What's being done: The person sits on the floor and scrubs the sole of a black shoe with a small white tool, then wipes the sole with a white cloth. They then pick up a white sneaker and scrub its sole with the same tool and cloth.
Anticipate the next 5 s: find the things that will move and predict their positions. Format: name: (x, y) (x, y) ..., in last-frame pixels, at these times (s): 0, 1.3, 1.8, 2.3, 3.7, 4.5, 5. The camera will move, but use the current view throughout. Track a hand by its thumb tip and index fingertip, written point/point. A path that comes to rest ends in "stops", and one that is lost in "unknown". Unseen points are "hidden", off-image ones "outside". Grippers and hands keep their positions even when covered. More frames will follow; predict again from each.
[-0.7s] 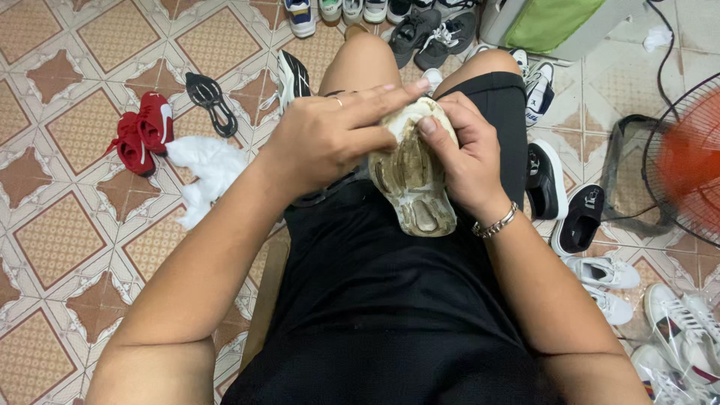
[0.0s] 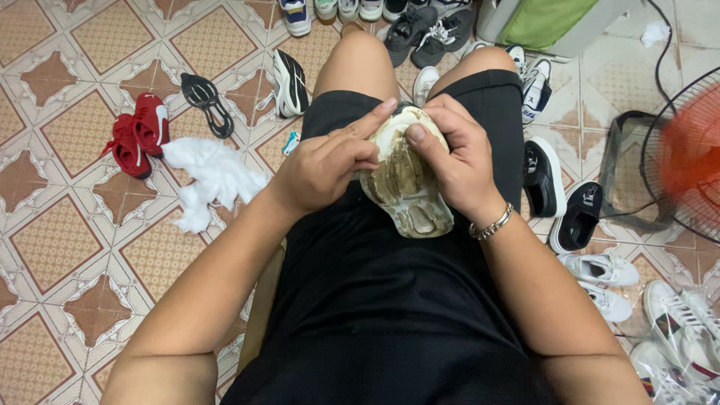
left hand: (378, 160)/(368, 152) (378, 162)/(367, 140) (387, 157)/(365, 145) (373, 162)/(362, 155) (375, 132)/(374, 131) (384, 135)/(378, 133) (388, 146)/(379, 131)
right hand: (412, 130)/(406, 126) (413, 126)/(405, 121) (415, 127)/(405, 123) (412, 133)/(402, 132) (433, 146)/(434, 144) (428, 148)/(429, 144) (434, 148)/(432, 144)

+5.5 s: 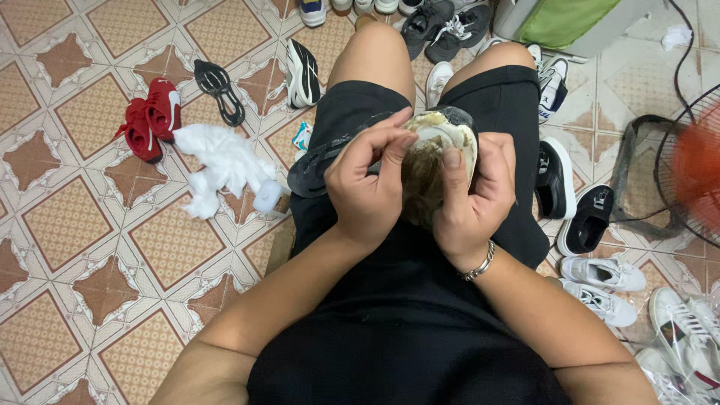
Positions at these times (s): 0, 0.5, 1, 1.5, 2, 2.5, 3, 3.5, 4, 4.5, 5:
shoe with stained white and brown sole: (430, 164) (432, 166) (429, 164) (424, 165) (426, 168) (426, 163) (430, 168) (426, 157) (416, 151) stops
left hand: (409, 133)/(404, 132) (398, 131)/(395, 135) (406, 137)/(401, 129) (390, 131)/(386, 131) (408, 150)/(398, 128) (394, 130)/(390, 128) (398, 136)/(396, 134) (397, 146)/(417, 129) (383, 124)/(387, 111) (397, 148)/(396, 108) (385, 130)/(383, 131)
right hand: (449, 149)/(451, 146) (457, 146)/(455, 141) (446, 154)/(450, 147) (439, 155)/(444, 150) (446, 154)/(448, 150) (439, 150)/(447, 145) (457, 143)/(454, 141) (458, 122)/(444, 121) (445, 105)/(430, 112) (444, 105)/(428, 113) (437, 113)/(423, 115)

